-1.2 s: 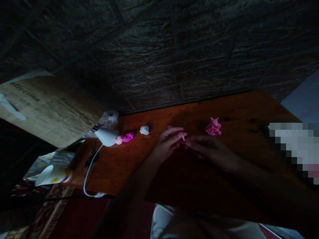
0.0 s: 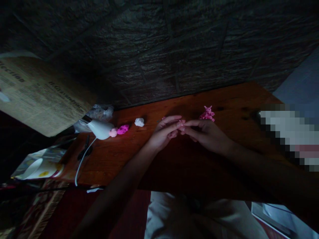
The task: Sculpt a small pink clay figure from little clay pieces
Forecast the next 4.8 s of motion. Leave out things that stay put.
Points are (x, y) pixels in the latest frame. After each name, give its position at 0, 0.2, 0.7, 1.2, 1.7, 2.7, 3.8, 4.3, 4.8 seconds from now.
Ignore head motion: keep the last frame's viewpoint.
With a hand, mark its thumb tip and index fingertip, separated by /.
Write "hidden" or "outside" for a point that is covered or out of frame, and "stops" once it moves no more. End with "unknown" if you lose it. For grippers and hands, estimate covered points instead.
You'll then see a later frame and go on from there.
thin pink clay strip: (182, 123) (178, 124) (181, 125) (180, 126) (179, 128) (182, 137) stops
small pink clay ball: hidden hidden hidden hidden hidden (177, 123) (181, 126) (185, 129) (184, 125)
left hand: (182, 124)/(181, 118) (179, 122)/(179, 116) (180, 123)/(180, 118) (181, 124)/(180, 119) (181, 125)/(179, 120) (178, 126)/(179, 124) (183, 130)/(187, 126) (182, 129)/(187, 129) (181, 126)/(186, 125)
right hand: (179, 128)/(178, 133) (179, 127)/(178, 135) (181, 125)/(180, 135) (181, 127)/(180, 137) (176, 135)/(176, 141) (184, 136)/(184, 137) (184, 128)/(182, 133) (185, 129)/(184, 133) (183, 127)/(182, 130)

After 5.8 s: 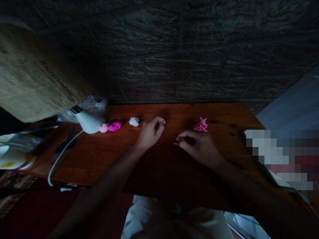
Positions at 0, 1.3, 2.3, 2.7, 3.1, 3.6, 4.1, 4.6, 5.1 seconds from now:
small pink clay ball: hidden (182, 130) (180, 133) (173, 134) (181, 134) (181, 133) (180, 133) (180, 133) (178, 131)
left hand: (165, 125)/(167, 126) (180, 135)/(182, 129) (179, 135)/(181, 134) (151, 111)/(153, 110) (179, 134)/(182, 132) (179, 135)/(185, 131) (179, 137)/(182, 132) (180, 137)/(183, 133) (178, 135)/(181, 130)
right hand: (179, 141)/(176, 144) (182, 132)/(178, 131) (179, 134)/(178, 135) (181, 130)/(180, 133) (180, 131)/(180, 135) (179, 133)/(181, 137) (177, 133)/(179, 139) (177, 133)/(177, 136) (178, 133)/(176, 135)

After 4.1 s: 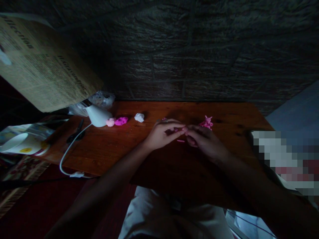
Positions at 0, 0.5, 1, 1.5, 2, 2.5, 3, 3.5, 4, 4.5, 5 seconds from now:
left hand: (183, 133)/(187, 128) (184, 133)/(187, 129) (183, 131)/(186, 127) (183, 133)/(187, 129) (181, 132)/(185, 129) (182, 133)/(185, 130) (182, 133)/(185, 129) (183, 131)/(184, 127) (183, 133)/(186, 127) (182, 127)/(183, 129) (183, 126)/(182, 130)

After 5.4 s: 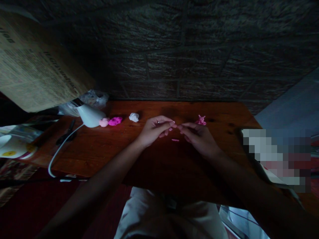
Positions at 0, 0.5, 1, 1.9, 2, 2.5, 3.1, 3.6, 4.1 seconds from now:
small pink clay ball: (174, 123) (175, 126) (176, 126) (176, 127) (177, 127) (177, 127) (177, 127) (176, 128) (176, 130)
left hand: (175, 124)/(173, 124) (176, 127)/(176, 130) (178, 131)/(178, 128) (176, 128)/(176, 127) (176, 128)/(176, 128) (177, 129)/(178, 127) (177, 128)/(176, 129) (175, 127)/(177, 126) (174, 126)/(175, 125)

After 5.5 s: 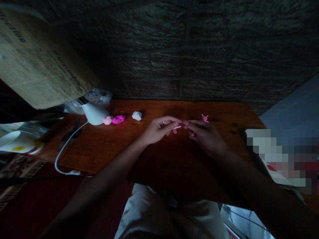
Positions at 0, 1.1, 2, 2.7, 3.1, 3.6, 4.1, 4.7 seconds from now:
left hand: (179, 125)/(182, 123) (180, 130)/(181, 129) (176, 124)/(175, 120) (180, 129)/(181, 124) stops

